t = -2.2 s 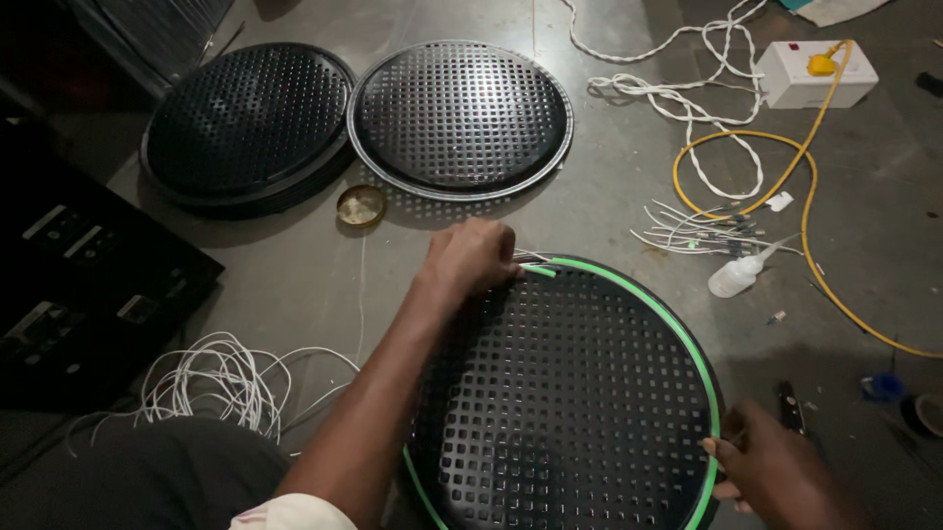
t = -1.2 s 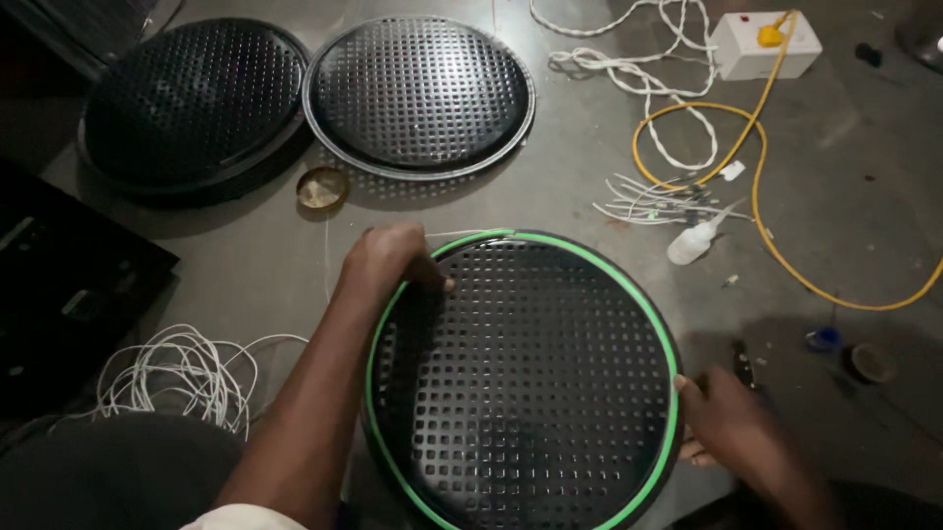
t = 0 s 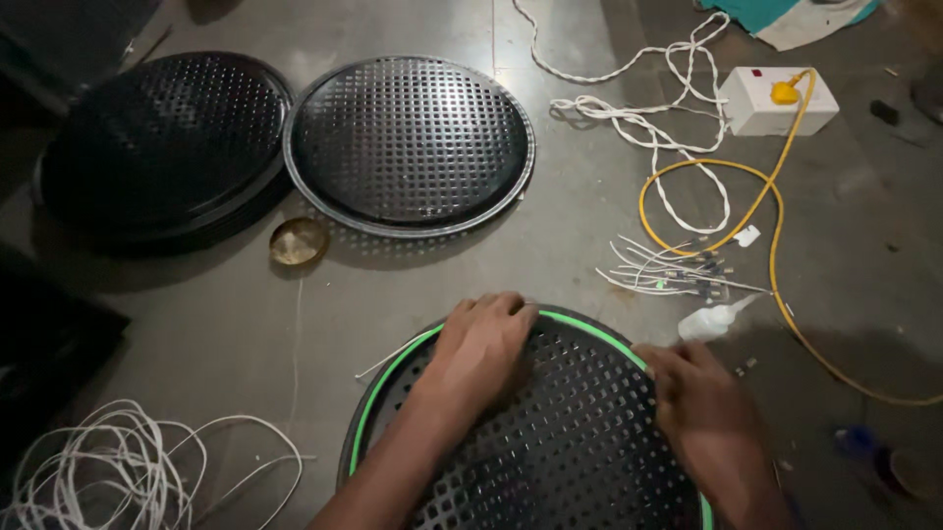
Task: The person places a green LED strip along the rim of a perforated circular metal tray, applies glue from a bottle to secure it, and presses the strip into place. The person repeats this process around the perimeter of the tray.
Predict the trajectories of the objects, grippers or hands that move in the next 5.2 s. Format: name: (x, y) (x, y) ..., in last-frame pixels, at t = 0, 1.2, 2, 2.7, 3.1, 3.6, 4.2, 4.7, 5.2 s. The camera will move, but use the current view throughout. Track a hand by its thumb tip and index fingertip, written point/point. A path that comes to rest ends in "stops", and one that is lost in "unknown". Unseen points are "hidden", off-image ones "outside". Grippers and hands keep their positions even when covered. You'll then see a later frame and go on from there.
green LED strip: (586, 328) (607, 337) stops
small white glue bottle: (709, 321) (713, 322) (713, 350) (689, 368) (683, 366) (745, 368) (733, 344) stops
left hand: (528, 360)/(531, 318) (566, 389)/(558, 315) (583, 398)/(584, 323) stops
right hand: (659, 369)/(637, 353) (702, 339)/(727, 326) (719, 381)/(713, 345) (701, 399)/(696, 358) (703, 401)/(689, 350) (739, 382)/(736, 350) (731, 356)/(746, 340) (667, 376)/(664, 356) (635, 348)/(617, 331)

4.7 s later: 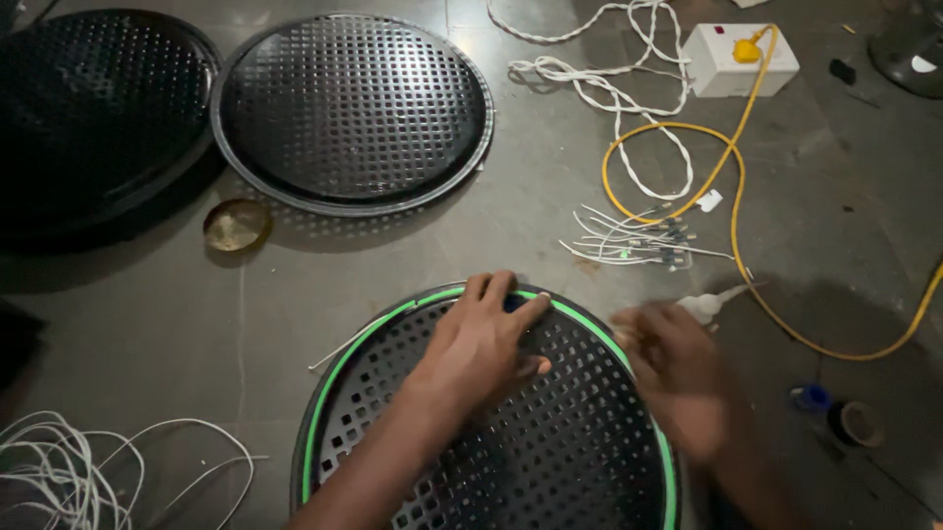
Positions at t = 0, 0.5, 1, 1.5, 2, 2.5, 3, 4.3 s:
black perforated round tray: (486, 439) (486, 439) (486, 439) (486, 439) (486, 439) (481, 435) (504, 426) (491, 421)
green LED strip: (572, 315) (572, 315) (572, 315) (572, 315) (572, 315) (567, 300) (557, 289) (570, 300)
left hand: (546, 372)/(547, 298) (545, 371)/(546, 298) (545, 371)/(545, 299) (547, 370)/(546, 297) (535, 364)/(531, 268) (484, 337)/(437, 259) (471, 305)/(436, 275) (500, 318)/(531, 276)
right hand: (630, 348)/(627, 328) (598, 321)/(580, 305) (605, 337)/(576, 307) (604, 324)/(577, 307) (645, 408)/(677, 394) (607, 435)/(664, 428) (612, 340)/(616, 316) (620, 352)/(628, 339)

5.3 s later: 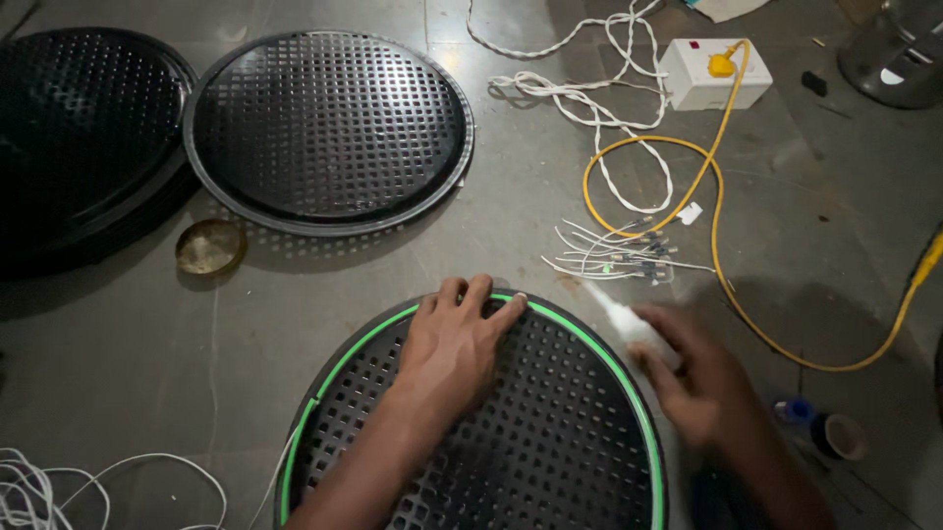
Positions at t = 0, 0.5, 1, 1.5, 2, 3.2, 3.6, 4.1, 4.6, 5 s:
black perforated round tray: (471, 442) (471, 442) (471, 442) (471, 442) (471, 442) (471, 442) (471, 442) (471, 442) (482, 444) (444, 431)
green LED strip: (557, 318) (557, 318) (557, 318) (557, 318) (557, 318) (557, 318) (557, 318) (557, 318) (548, 314) (526, 292)
small white glue bottle: (639, 333) (631, 346) (625, 340) (695, 331) (671, 314) stops
left hand: (482, 342)/(520, 298) (486, 348)/(520, 298) (484, 352)/(520, 297) (484, 353)/(521, 299) (485, 346)/(521, 297) (488, 348)/(521, 296) (489, 342)/(522, 294) (489, 347)/(497, 284) (467, 362)/(402, 293) (393, 355)/(323, 321)
right hand: (636, 347)/(638, 309) (634, 361)/(635, 328) (630, 364)/(627, 320) (691, 344)/(691, 320) (661, 322)/(686, 305) (585, 334)/(559, 310) (582, 335)/(557, 313) (595, 346)/(584, 311) (596, 467)/(657, 460) (551, 381)/(610, 363)

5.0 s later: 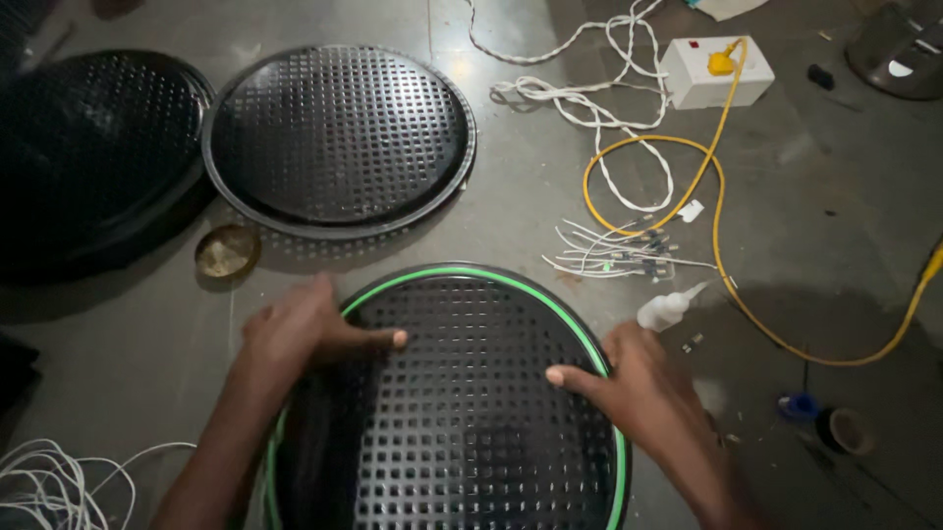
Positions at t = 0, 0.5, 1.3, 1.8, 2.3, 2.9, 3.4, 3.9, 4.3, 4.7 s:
black perforated round tray: (448, 424) (471, 437) (471, 443) stops
green LED strip: (523, 287) (506, 311) (521, 319) stops
small white glue bottle: (665, 311) (665, 311) (665, 311) (666, 312) (604, 326) (587, 335) (592, 331) (672, 296) (663, 306) (663, 308)
left hand: (400, 351)/(335, 320) (413, 315)/(407, 282) (455, 339)/(484, 307) (462, 344)/(481, 313) (460, 346)/(482, 314) (458, 344)/(482, 314) (461, 346)/(482, 311) (456, 345)/(484, 310) (460, 350)/(484, 309) (487, 399)/(482, 305)
right hand: (553, 376)/(613, 359) (562, 337)/(545, 311) (571, 346)/(553, 319) (649, 326)/(668, 305) (607, 347)/(605, 311) (593, 359)/(587, 319) (605, 359)/(595, 320) (659, 302)/(682, 284) (644, 314)/(673, 300) (644, 395)/(687, 417)

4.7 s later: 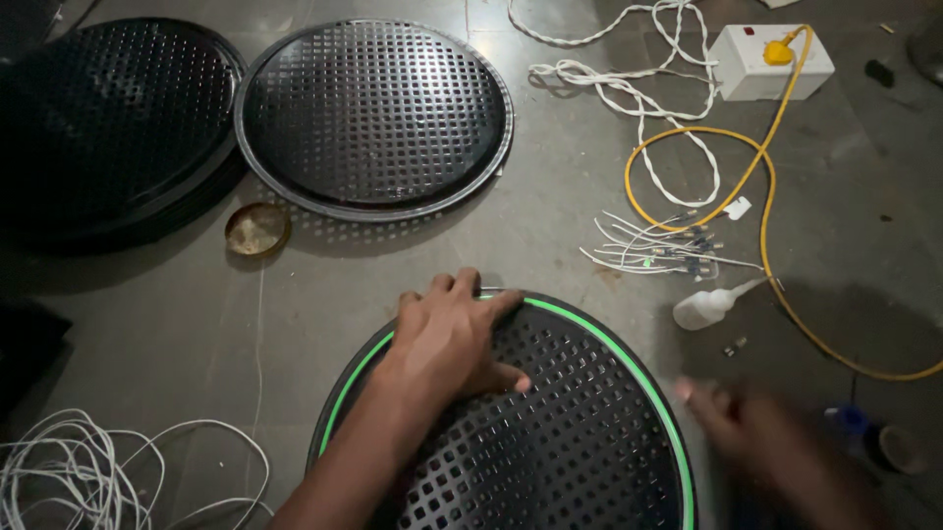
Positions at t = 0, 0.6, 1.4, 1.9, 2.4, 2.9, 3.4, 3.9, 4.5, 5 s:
green LED strip: (570, 315) (566, 298) (552, 297) (552, 297) (566, 303) stops
small white glue bottle: (704, 308) (704, 308) (704, 308) (704, 308) (704, 308) (708, 292) (638, 310) (629, 310) (631, 307) (714, 296)
left hand: (519, 393)/(516, 295) (505, 389)/(492, 274) (471, 303)/(471, 285) (489, 313)/(503, 298) (494, 316)/(510, 301) (493, 319)/(515, 297) stops
right hand: (675, 395)/(717, 420) (608, 430)/(673, 395) (603, 336)/(595, 305) (612, 334)/(584, 302) (683, 346)/(709, 355) (694, 304)/(699, 287) (669, 344)/(650, 302) (664, 347)/(639, 297) (666, 355)/(646, 292) (709, 310)/(733, 280)

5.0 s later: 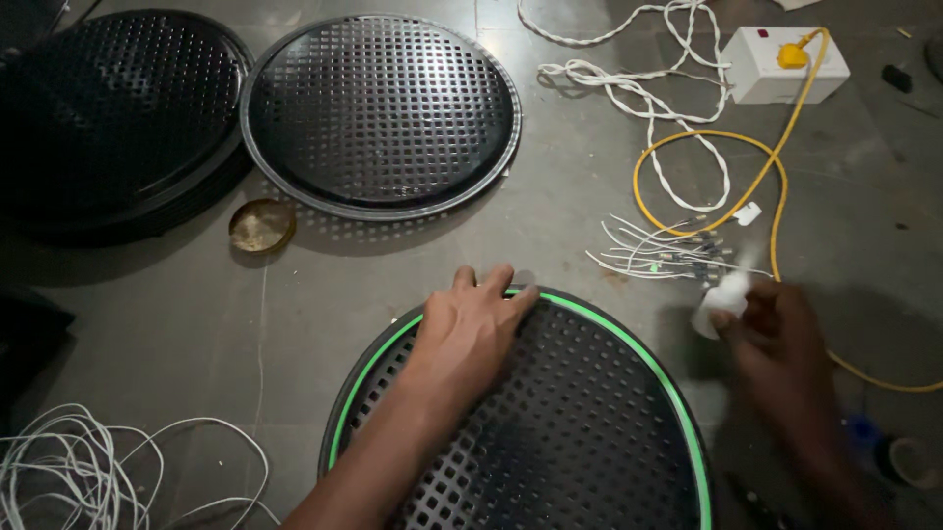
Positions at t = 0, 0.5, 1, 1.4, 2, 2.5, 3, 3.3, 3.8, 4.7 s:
black perforated round tray: (516, 439) (516, 439) (516, 439) (518, 437) (507, 432) (497, 433) stops
green LED strip: (573, 306) (573, 306) (573, 306) (576, 307) (568, 299) (551, 296) (560, 303) (568, 306) stops
small white glue bottle: (722, 303) (705, 312) (705, 311) (705, 311) (705, 311) (705, 311) (705, 311) (705, 311) (705, 311) (670, 314)
left hand: (499, 324)/(526, 297) (493, 331)/(528, 295) (497, 333)/(531, 290) (482, 331)/(508, 284) (447, 349)/(377, 335) (471, 300)/(490, 261) (487, 328)/(529, 288) (492, 328)/(533, 289) (498, 336)/(541, 290) (499, 339)/(542, 291)
right hand: (716, 316)/(741, 287) (694, 324)/(723, 307) (692, 374)/(705, 390) (679, 402)/(709, 440) (620, 393)/(677, 398) (625, 338)/(602, 309) (623, 342)/(595, 311) (621, 339)/(593, 309) (625, 357)/(625, 329) (691, 329)/(677, 299)

